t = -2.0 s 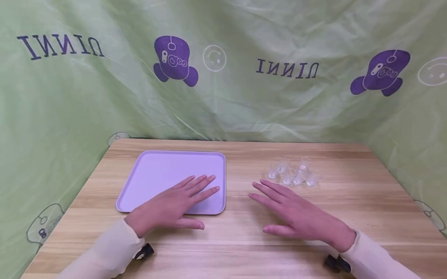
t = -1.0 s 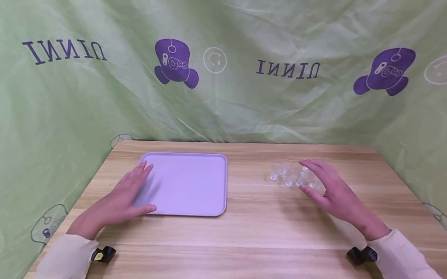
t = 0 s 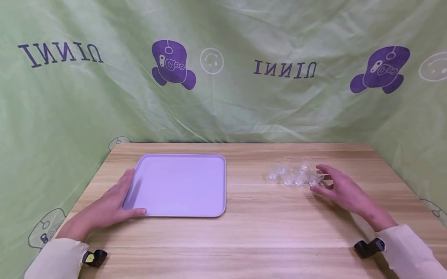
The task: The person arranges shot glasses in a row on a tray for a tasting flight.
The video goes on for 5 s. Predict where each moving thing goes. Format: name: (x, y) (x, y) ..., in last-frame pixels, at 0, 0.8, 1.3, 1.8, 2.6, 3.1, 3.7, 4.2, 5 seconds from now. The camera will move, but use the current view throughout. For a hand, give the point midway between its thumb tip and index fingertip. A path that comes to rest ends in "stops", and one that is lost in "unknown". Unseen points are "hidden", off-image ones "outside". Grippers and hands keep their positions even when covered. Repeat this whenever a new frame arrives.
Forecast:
clear shot glass: (314, 179) (315, 180) (314, 180) (316, 180) (313, 175) (294, 174) (255, 168) (233, 167) (194, 168)
left hand: (136, 190) (131, 194) stops
right hand: (315, 178) (314, 177) (313, 179) (315, 181) (311, 177) (292, 177) (252, 172) (230, 172) (191, 171)

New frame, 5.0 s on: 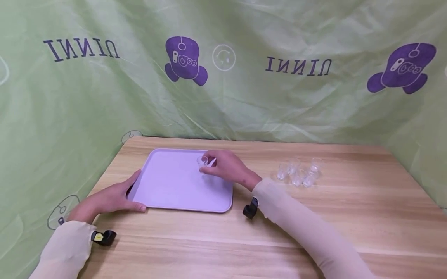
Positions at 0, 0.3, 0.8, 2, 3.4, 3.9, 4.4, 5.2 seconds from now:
clear shot glass: (203, 164) (190, 163) (175, 163) (160, 168) stops
right hand: (200, 167) (187, 165) (172, 164) (158, 171) (189, 154) (236, 147) (295, 151) (318, 161)

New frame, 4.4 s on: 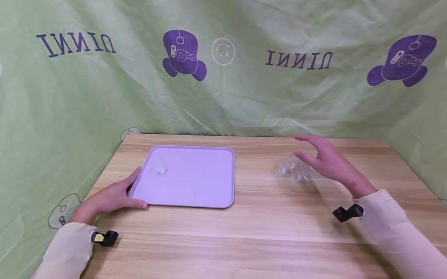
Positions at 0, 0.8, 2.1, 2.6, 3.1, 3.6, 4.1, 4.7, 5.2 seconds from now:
clear shot glass: (316, 160) (316, 160) (319, 160) (321, 158) (325, 155) (324, 149) (311, 145) (281, 144) (243, 147)
right hand: (296, 146) (318, 156) (318, 162) (321, 160) (325, 156) (324, 149) (310, 146) (280, 145) (241, 149)

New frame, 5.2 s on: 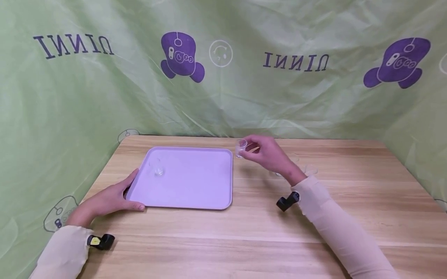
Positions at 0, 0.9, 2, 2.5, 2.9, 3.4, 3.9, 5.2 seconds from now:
clear shot glass: (241, 148) (196, 158) (175, 170) (171, 168) stops
right hand: (239, 150) (194, 161) (174, 173) (170, 171) (167, 169) (168, 171) (169, 172) (185, 164)

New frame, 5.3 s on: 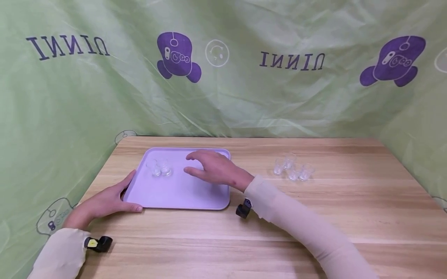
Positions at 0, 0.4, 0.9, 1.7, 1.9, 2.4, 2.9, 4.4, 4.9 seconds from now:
right hand: (185, 166) (197, 172) (218, 182) (260, 169) (272, 165) (294, 162) (301, 163) (304, 172) (309, 168)

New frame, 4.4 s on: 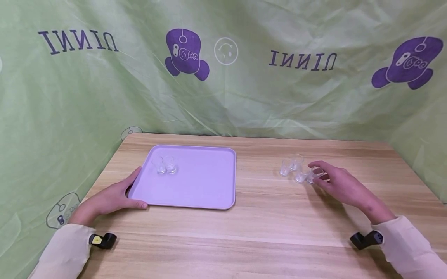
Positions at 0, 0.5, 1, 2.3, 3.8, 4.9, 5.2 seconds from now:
clear shot glass: (314, 175) (319, 174) (318, 166) (292, 160) (237, 161) (208, 163) (202, 163)
right hand: (311, 174) (317, 170) (316, 163) (289, 157) (232, 160) (202, 162) (197, 161)

